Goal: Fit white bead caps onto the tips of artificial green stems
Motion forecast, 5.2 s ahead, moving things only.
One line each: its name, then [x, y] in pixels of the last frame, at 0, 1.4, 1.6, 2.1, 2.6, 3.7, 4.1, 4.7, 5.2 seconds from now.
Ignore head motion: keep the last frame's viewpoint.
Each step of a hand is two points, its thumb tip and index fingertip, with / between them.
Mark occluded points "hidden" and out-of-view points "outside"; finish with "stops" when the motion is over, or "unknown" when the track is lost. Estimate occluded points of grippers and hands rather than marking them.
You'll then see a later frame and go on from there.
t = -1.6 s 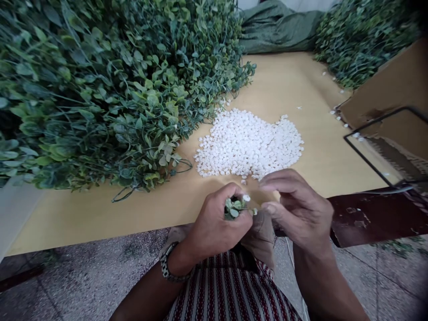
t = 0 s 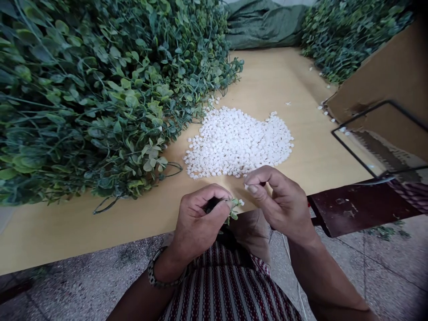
green leafy sprig: [231, 209] [237, 215] [238, 213] [238, 212] [236, 212] [240, 221] [242, 228] [238, 216] hidden
white bead cap: [246, 186] [249, 211] [248, 211] [248, 210] [245, 212] hidden hidden hidden hidden
left hand: [231, 202]/[235, 209] [235, 211]/[238, 223] [232, 212]/[237, 225] [234, 209]/[240, 222] [235, 209]/[241, 222] [241, 214]/[244, 210] [244, 234]/[245, 230] [248, 218]/[249, 212] [245, 281]/[242, 276]
right hand: [250, 188]/[248, 191] [252, 209]/[251, 211] [252, 209]/[251, 211] [251, 208]/[250, 210] [247, 210]/[245, 212] [265, 197]/[260, 197] [266, 229]/[260, 230] [268, 232]/[263, 231] [196, 179]/[192, 179]

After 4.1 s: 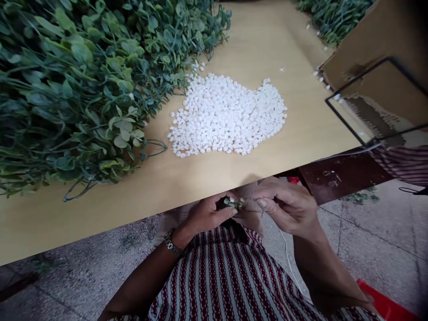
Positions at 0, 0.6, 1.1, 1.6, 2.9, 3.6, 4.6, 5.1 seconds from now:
green leafy sprig: [234, 204] [230, 194] hidden hidden hidden hidden hidden hidden
green leafy sprig: hidden hidden hidden [151, 160] [191, 166] [195, 166] [205, 178] [205, 179]
white bead cap: hidden hidden hidden hidden hidden [234, 160] [230, 176] [231, 176]
left hand: [236, 209]/[237, 205] [240, 195]/[241, 189] [237, 251]/[234, 247] [100, 167]/[96, 137] [214, 166]/[204, 158] [216, 162]/[213, 166] [218, 176]/[221, 179] [214, 177]/[219, 182]
right hand: [257, 201]/[251, 202] [259, 204]/[254, 204] [180, 155]/[176, 157] [173, 134]/[170, 140] [241, 150]/[236, 153] [234, 158]/[233, 161] [230, 175]/[227, 176] [232, 175]/[229, 176]

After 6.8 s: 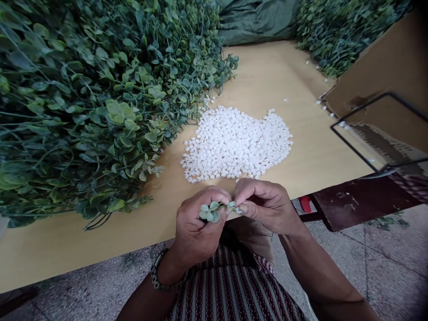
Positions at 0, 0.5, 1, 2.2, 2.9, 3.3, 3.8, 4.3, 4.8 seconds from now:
green leafy sprig: [215, 210] [215, 213] [211, 204] [218, 211] [219, 214] [221, 218] [222, 221] stops
left hand: [230, 206]/[232, 213] [230, 208]/[232, 213] [224, 202]/[225, 202] [236, 205]/[241, 209] [235, 208]/[240, 214] [236, 209]/[242, 213] [235, 210]/[242, 212] stops
right hand: [238, 210]/[236, 210] [236, 209]/[235, 211] [238, 205]/[234, 204] [244, 202]/[242, 205] [245, 203]/[243, 207] [246, 204]/[242, 208] [244, 202]/[242, 206] [243, 203]/[240, 207] [240, 202]/[239, 208]

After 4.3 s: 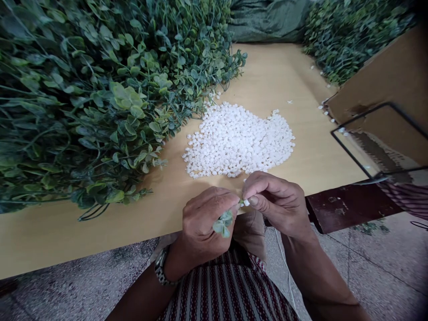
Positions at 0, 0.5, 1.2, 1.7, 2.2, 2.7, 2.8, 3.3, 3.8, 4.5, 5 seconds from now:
green leafy sprig: [226, 219] [226, 218] [226, 217] [226, 217] [227, 217] [222, 212] [222, 213] [237, 208] [236, 209] [223, 208] [230, 203]
left hand: [237, 208]/[246, 207] [236, 207]/[245, 206] [236, 207]/[246, 209] [232, 209]/[242, 207] [235, 209]/[243, 208] [233, 207]/[238, 203] [233, 208]/[239, 208] [238, 205]/[245, 201] [240, 211]/[250, 209] [219, 197]/[221, 203] [233, 195]/[239, 202]
right hand: [247, 199]/[245, 203] [245, 198]/[244, 204] [244, 198]/[244, 205] [244, 199]/[242, 205] [244, 201]/[244, 208] [253, 199]/[247, 195] [252, 202]/[249, 199] [252, 209]/[253, 204] [253, 205]/[253, 212] [280, 177]/[277, 179] [250, 180]/[248, 185]

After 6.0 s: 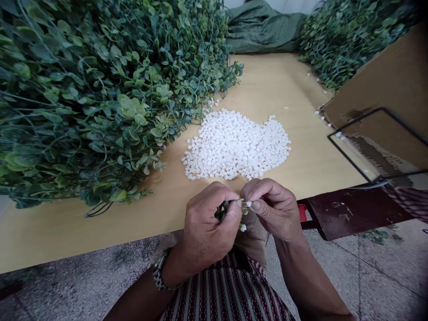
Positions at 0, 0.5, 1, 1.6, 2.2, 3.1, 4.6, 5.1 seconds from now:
green leafy sprig: [233, 210] [233, 210] [242, 210] [235, 215] [236, 218] [238, 216] hidden hidden
white bead cap: [249, 203] [245, 206] [245, 210] [243, 212] [243, 208] [243, 206] hidden hidden
left hand: [234, 201]/[240, 211] [231, 206]/[240, 217] [232, 209]/[240, 223] [231, 207]/[237, 220] [232, 205]/[238, 214] [234, 203]/[239, 213] [117, 223]/[126, 208] [115, 214]/[130, 208]
right hand: [250, 203]/[251, 202] [248, 206]/[249, 206] [248, 210]/[247, 213] [246, 212]/[245, 213] [245, 208]/[244, 209] [245, 206]/[246, 206] [253, 188]/[252, 184] [156, 160]/[153, 162]

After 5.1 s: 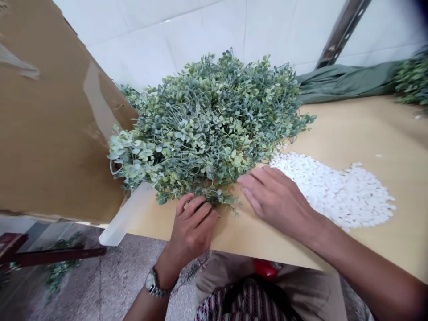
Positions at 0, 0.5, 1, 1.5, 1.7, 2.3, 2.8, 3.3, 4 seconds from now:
green leafy sprig: hidden [232, 162] [267, 158] [293, 190] [292, 193] [285, 255] [318, 251] [319, 259] [295, 233]
left hand: [209, 218]/[219, 217] [203, 207]/[213, 200] [211, 210]/[218, 202] [218, 210]/[224, 207] [169, 231]/[191, 213] [257, 244]/[269, 242] [303, 262]/[304, 231] [335, 274]/[346, 263] [317, 238]/[307, 234]
right hand: [245, 187]/[240, 188] [237, 161]/[237, 163] [269, 142]/[274, 157] [301, 189]/[303, 194] [299, 195]/[302, 200] [298, 272]/[301, 236] [314, 259]/[312, 243] [309, 267]/[293, 249] [343, 228]/[330, 227]

